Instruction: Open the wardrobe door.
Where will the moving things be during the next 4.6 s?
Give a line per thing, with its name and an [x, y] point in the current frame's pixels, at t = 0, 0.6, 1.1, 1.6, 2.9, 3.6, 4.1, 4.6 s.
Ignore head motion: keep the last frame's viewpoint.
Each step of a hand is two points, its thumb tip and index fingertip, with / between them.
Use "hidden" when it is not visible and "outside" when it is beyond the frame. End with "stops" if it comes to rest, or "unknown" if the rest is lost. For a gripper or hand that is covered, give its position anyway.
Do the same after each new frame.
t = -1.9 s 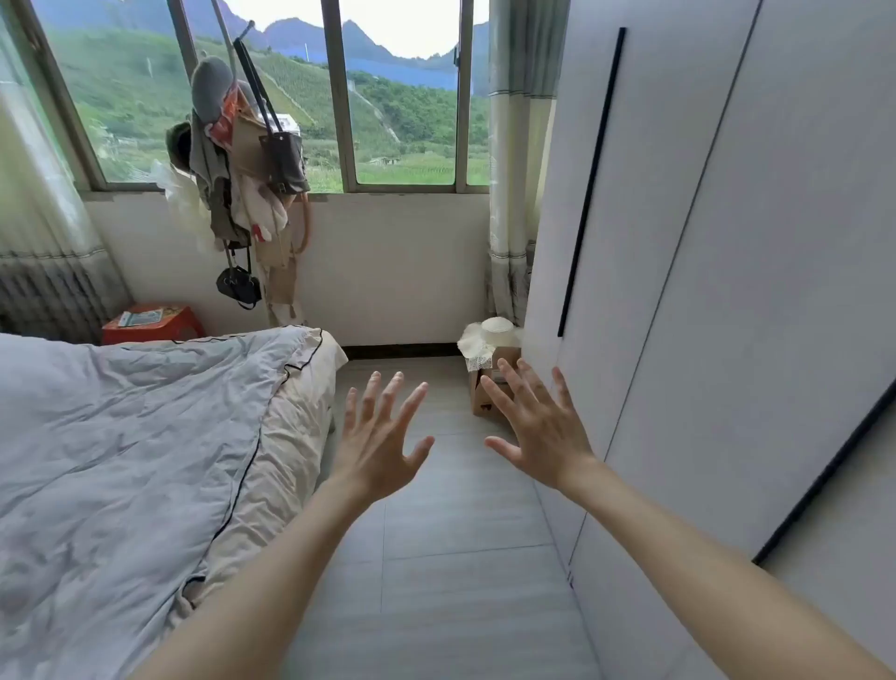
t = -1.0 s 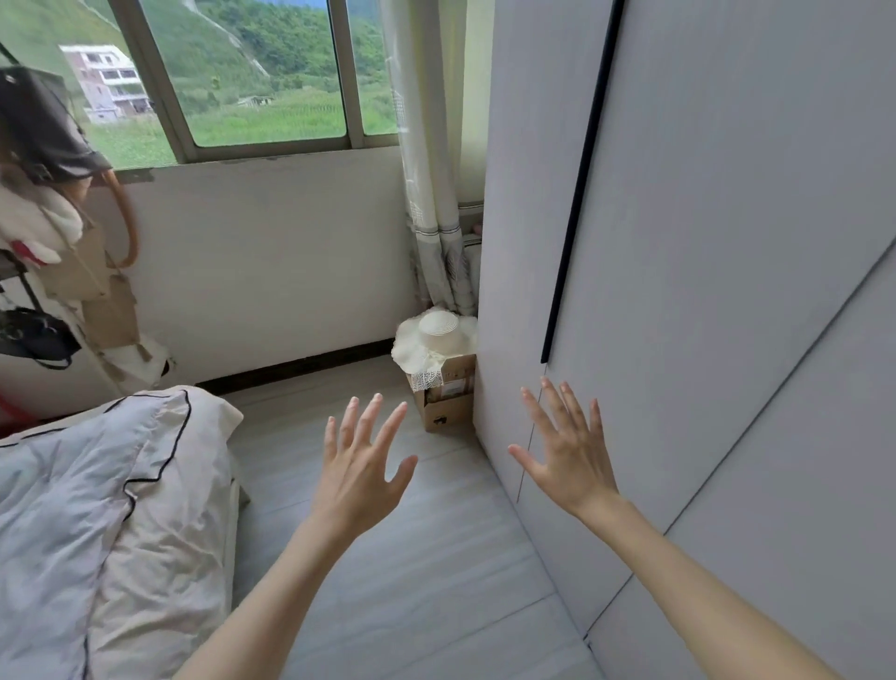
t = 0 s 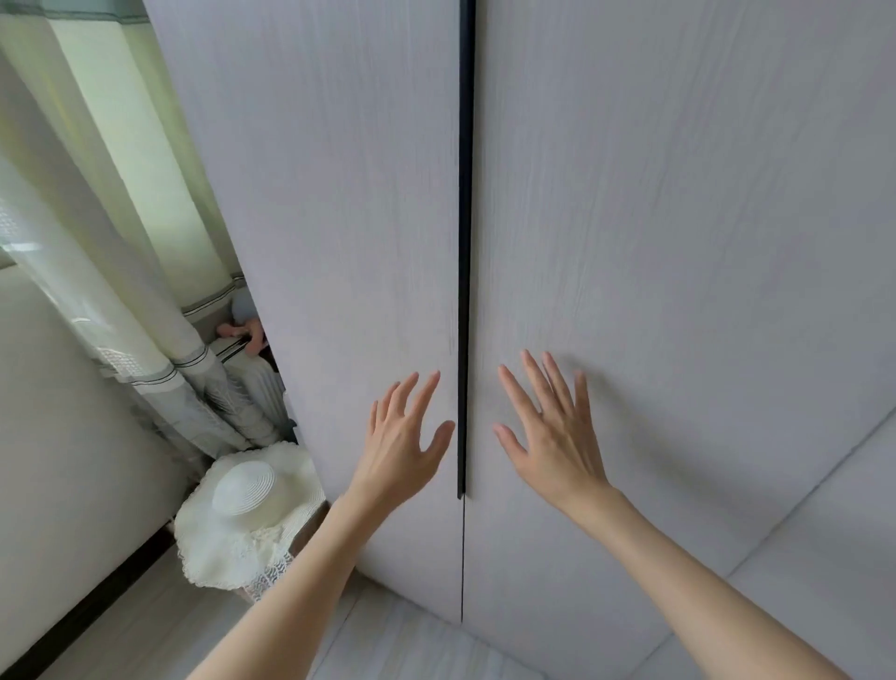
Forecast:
wardrobe door with long black handle: [350, 266] [342, 232] [292, 270] [191, 288] [0, 231] [156, 190] stops
plain wardrobe door without handle: [672, 294] [672, 294] [672, 294] [672, 294] [672, 294] [672, 294] [672, 294] [758, 126]
left hand: [454, 418]/[434, 365] [464, 309]/[462, 269] [371, 362]/[368, 342] [229, 421]/[226, 391] outside [197, 370]/[186, 309] [506, 211]/[470, 142] [471, 224]/[443, 145]
right hand: [499, 416]/[506, 362] [500, 304]/[505, 248] [464, 316]/[467, 275] [286, 403]/[246, 357] outside [324, 348]/[325, 292] [588, 256]/[614, 182] [565, 276]/[607, 198]

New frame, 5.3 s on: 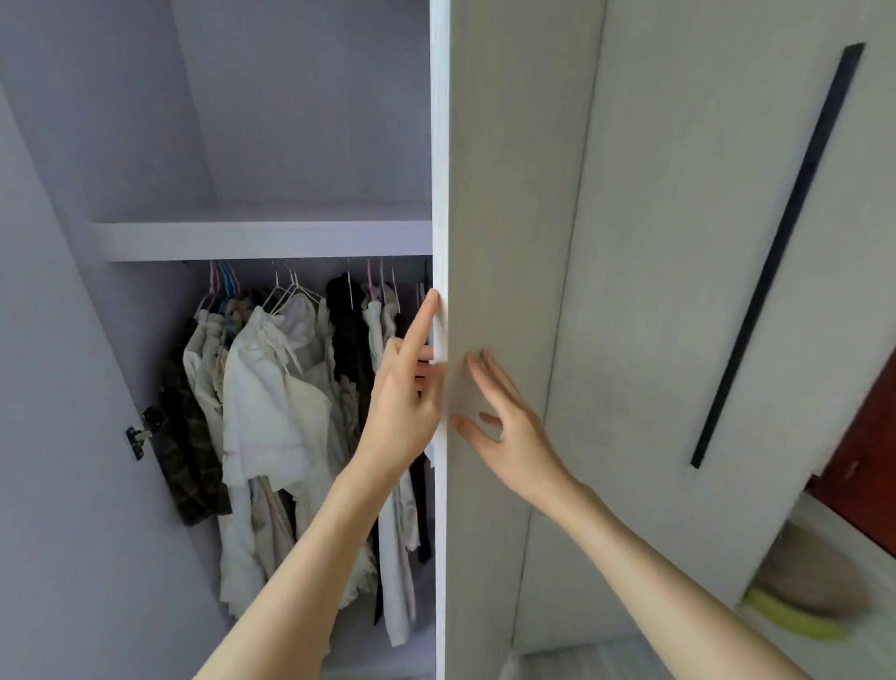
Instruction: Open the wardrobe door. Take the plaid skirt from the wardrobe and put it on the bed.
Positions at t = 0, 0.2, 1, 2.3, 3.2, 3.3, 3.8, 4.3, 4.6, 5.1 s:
plain wardrobe door without handle: [504, 308] [567, 330] [675, 337] [485, 447] hidden hidden hidden hidden hidden hidden
plaid pleated skirt on pink hanger: [182, 442] [182, 442] [182, 442] [182, 442] [191, 455] [194, 456] [271, 428] [334, 419] [307, 420] [267, 427]
white top on red hanger: [213, 421] [213, 421] [213, 421] [213, 421] [213, 421] [213, 421] [289, 379] [340, 368] [326, 378] [292, 393]
bunch of hanging clothes: [315, 435] [315, 435] [315, 435] [315, 435] [351, 373] [354, 376] [397, 383] [440, 378] [414, 375] [414, 375]
left hand: [437, 360]/[435, 292] [540, 387]/[562, 316] [717, 476]/[741, 406] [206, 458]/[193, 425] [198, 354]/[190, 339] [205, 356]/[202, 341] [272, 349]/[268, 322] [323, 344]/[310, 322] [316, 344]/[306, 326] [261, 342]/[253, 330]
right hand: [450, 417]/[470, 349] [552, 436]/[569, 372] [799, 466]/[784, 412] [281, 427]/[285, 390] [243, 321]/[239, 328] [250, 321]/[250, 332] [325, 325]/[319, 332] [359, 320]/[357, 324] [316, 332]/[302, 320] [295, 336]/[297, 337]

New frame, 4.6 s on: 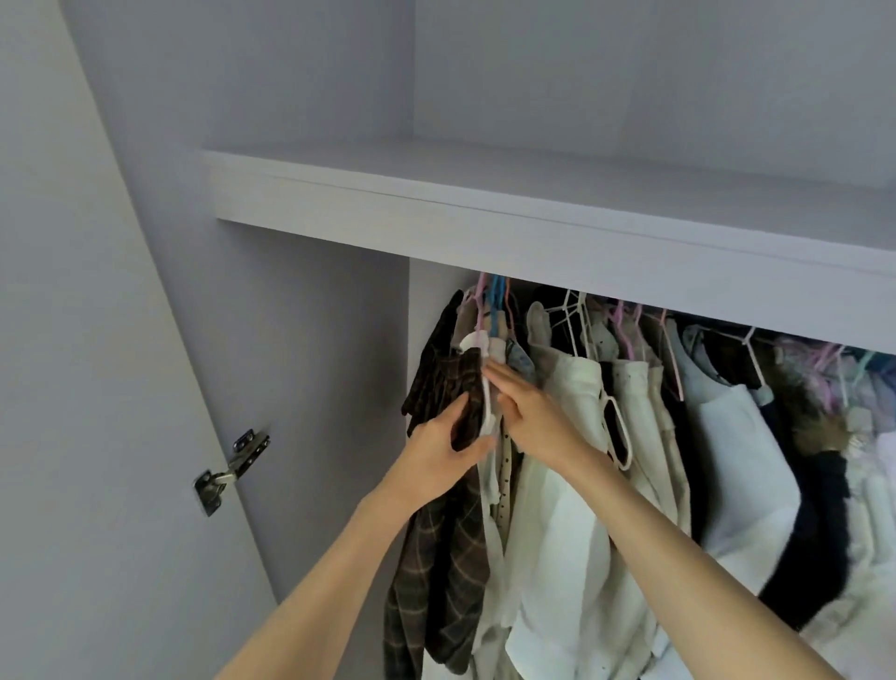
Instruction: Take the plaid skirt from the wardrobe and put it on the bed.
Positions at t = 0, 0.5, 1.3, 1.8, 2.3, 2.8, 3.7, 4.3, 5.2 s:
plaid pleated skirt on pink hanger: [441, 526] [386, 491] [365, 473] [324, 592] outside outside hidden hidden hidden
white top on red hanger: [490, 484] [431, 490] [429, 482] stops
left hand: [493, 432]/[483, 385] [408, 381]/[402, 354] [365, 356]/[361, 365] [279, 549]/[276, 544] outside unknown
right hand: [496, 394]/[479, 363] [461, 395]/[462, 386] [458, 398]/[456, 374] [295, 440]/[298, 431] outside outside unknown

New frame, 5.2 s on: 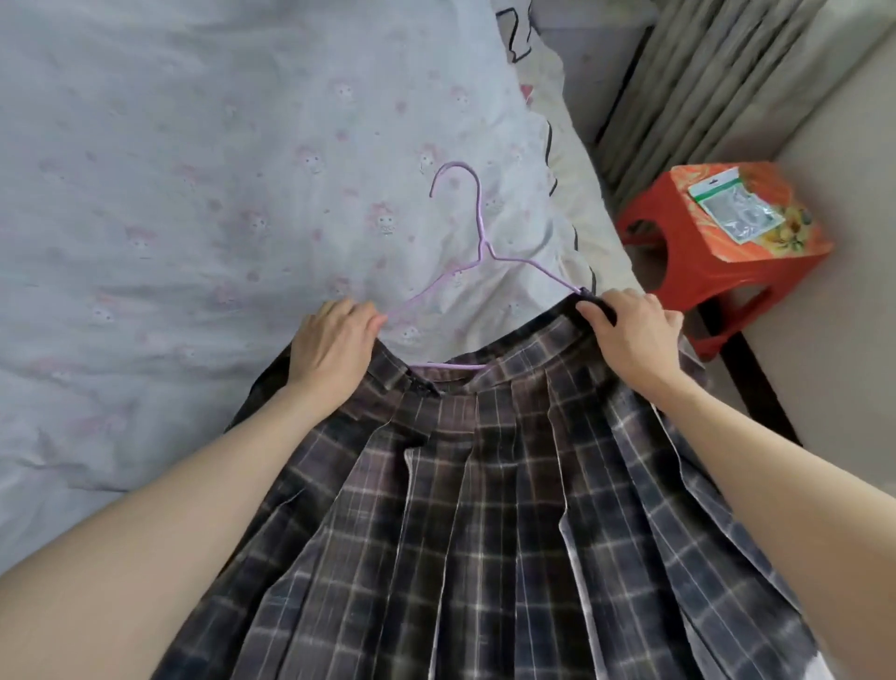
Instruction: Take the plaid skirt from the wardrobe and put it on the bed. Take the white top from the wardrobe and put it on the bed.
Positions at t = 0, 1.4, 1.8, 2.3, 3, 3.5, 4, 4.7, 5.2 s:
left hand: [375, 311]/[364, 319] outside unknown
right hand: [587, 294]/[599, 301] outside unknown

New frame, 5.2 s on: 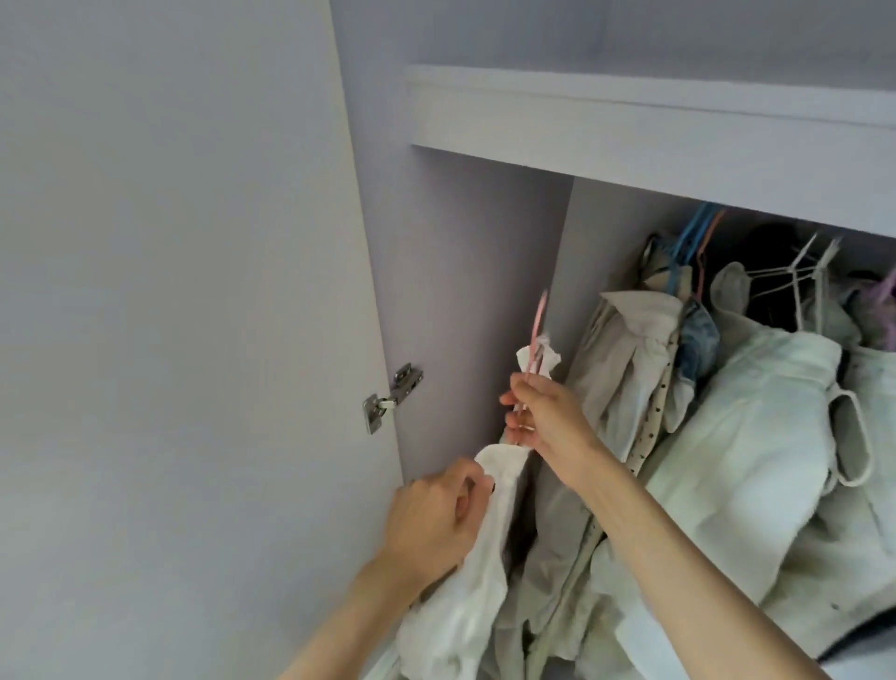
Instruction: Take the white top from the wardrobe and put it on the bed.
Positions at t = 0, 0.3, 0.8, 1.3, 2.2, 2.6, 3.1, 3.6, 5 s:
white top on red hanger: [469, 582] [539, 647] outside hidden hidden hidden hidden hidden hidden
left hand: [486, 483]/[480, 484] [402, 572]/[419, 545] outside unknown
right hand: [510, 384]/[505, 383] [526, 472]/[562, 512] outside unknown

